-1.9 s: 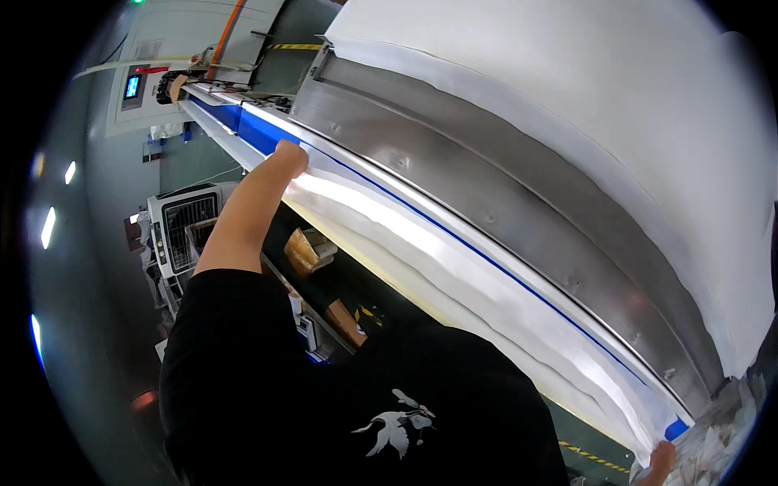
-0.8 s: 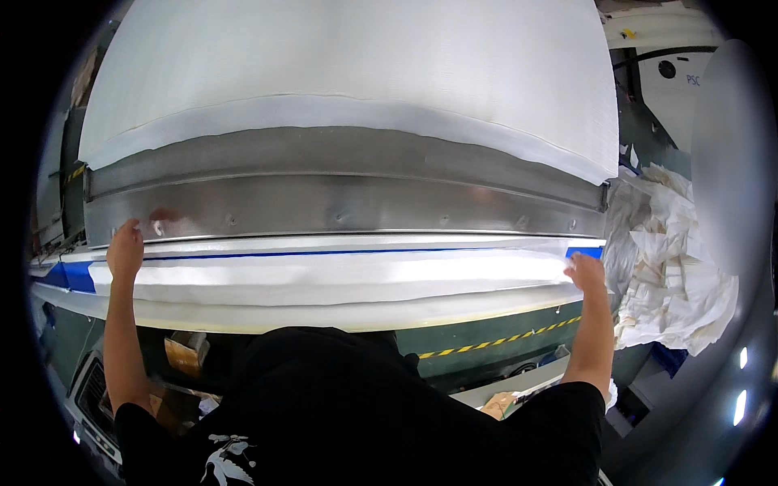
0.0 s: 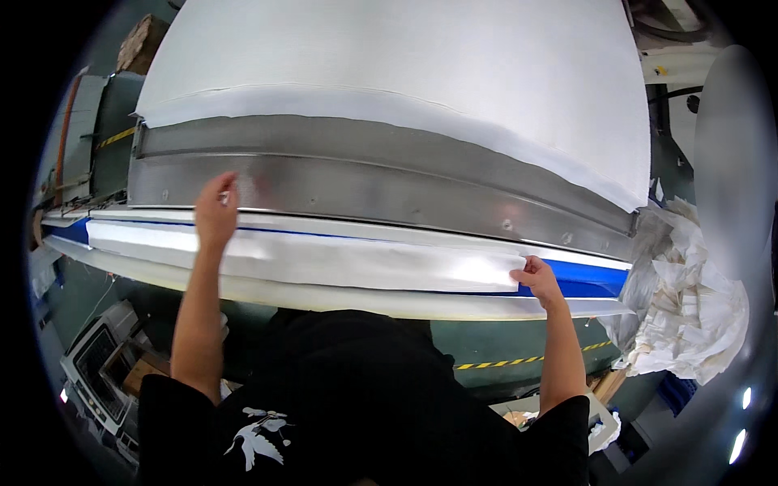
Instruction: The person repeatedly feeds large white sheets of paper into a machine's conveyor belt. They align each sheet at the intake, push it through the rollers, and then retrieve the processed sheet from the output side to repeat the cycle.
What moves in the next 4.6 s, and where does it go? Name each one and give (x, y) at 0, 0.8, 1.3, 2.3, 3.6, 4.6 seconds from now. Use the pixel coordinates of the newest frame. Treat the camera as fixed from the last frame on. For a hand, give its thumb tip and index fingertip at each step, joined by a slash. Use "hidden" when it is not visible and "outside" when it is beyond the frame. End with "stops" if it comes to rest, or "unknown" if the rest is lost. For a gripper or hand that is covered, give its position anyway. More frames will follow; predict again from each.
long stack of folded white paper: (304, 260) (203, 260) (191, 272) (103, 249) (103, 249) hidden
long stack of folded white paper: hidden hidden hidden hidden (254, 97) (349, 136)
left hand: (231, 184)/(233, 173) (364, 295)/(366, 286) (379, 293)/(389, 274) (201, 147)/(191, 136) (168, 116)/(159, 96) (155, 129)/(163, 117)
right hand: (512, 275)/(518, 268) (397, 257)/(391, 253) (360, 227)/(336, 260) (260, 140)/(271, 137) (177, 79)/(184, 76) (556, 146)/(556, 164)

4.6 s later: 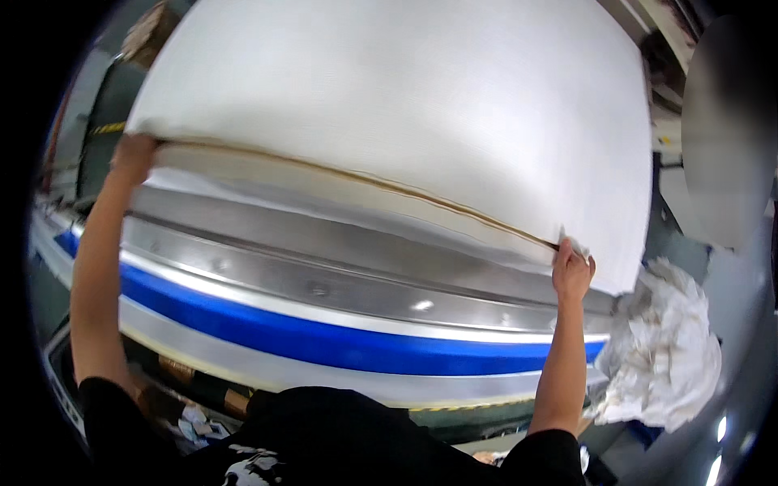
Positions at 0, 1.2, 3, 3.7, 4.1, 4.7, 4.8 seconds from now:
long stack of folded white paper: (353, 200) (386, 200) hidden hidden hidden hidden hidden
left hand: (144, 159)/(153, 145) (95, 175)/(105, 163) (157, 230)/(148, 213) (188, 190)/(178, 173) (188, 191)/(177, 173) (154, 153)/(148, 136) (153, 158)/(147, 141)
right hand: (563, 243)/(558, 254) (643, 319)/(642, 309) (531, 354)/(538, 348) (171, 120)/(181, 114) (170, 107)/(179, 102) (171, 102)/(179, 100) (167, 110)/(176, 108)

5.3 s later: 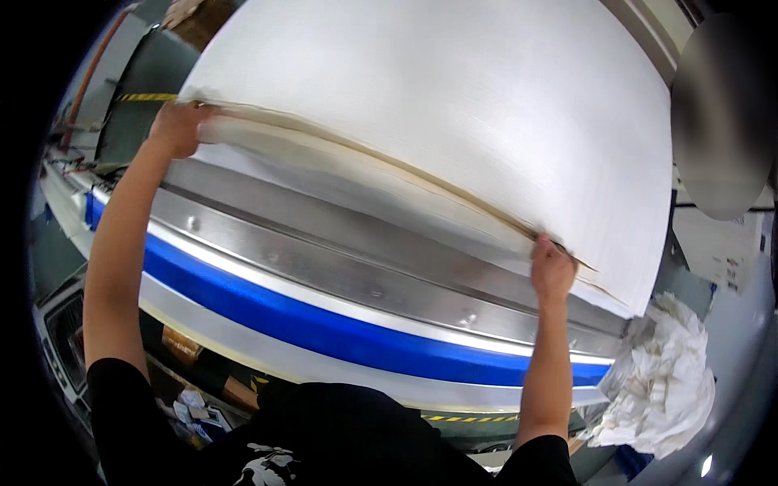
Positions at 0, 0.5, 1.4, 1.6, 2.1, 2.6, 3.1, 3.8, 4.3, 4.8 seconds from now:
long stack of folded white paper: (383, 194) (437, 229) (427, 235) (395, 325) (369, 345) (366, 344) (421, 357) (341, 339) (265, 316) (265, 316)
left hand: (192, 136)/(208, 110) (177, 108)/(182, 105) (123, 152)/(137, 142) (122, 235)/(135, 224) (157, 265)/(154, 262) (158, 218)/(159, 204) (217, 224)/(218, 211) (290, 254)/(295, 244) (242, 224)/(242, 207) (251, 177)/(242, 158)
right hand: (540, 238)/(540, 244) (627, 298)/(623, 304) (647, 361)/(648, 349) (622, 381)/(622, 372) (593, 394)/(596, 394) (587, 401)/(591, 398) (575, 385)/(576, 376) (511, 398)/(510, 384) (500, 373)/(503, 370) (350, 192)/(359, 188)

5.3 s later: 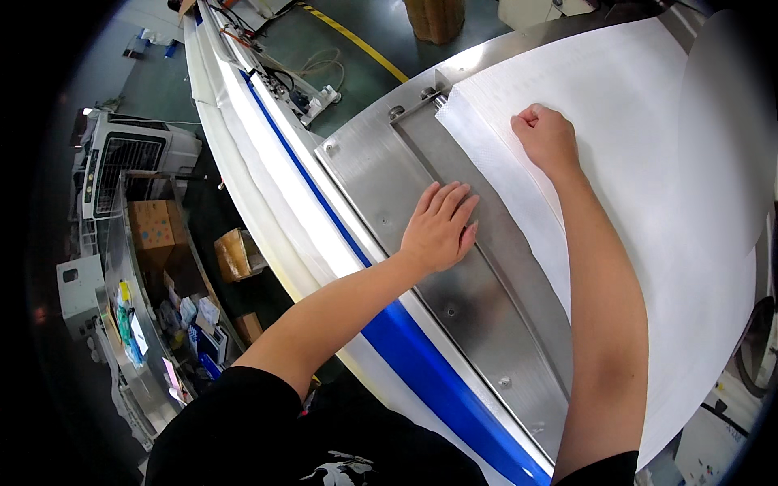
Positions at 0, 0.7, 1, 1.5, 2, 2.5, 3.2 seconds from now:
long stack of folded white paper: hidden (536, 209) (533, 207) (540, 267) (583, 354) (589, 377) (551, 417)
left hand: (472, 225)/(476, 198) (471, 131)/(486, 107) (465, 138)/(476, 117) (427, 147)/(446, 127) (408, 80)/(415, 80) (392, 71)/(398, 71) (321, 121)/(338, 122)
right hand: (518, 121)/(523, 124) (524, 119)/(529, 125) (525, 120)/(530, 127) (583, 312)/(584, 313) (630, 442)/(620, 447) (613, 473)/(618, 469) outside

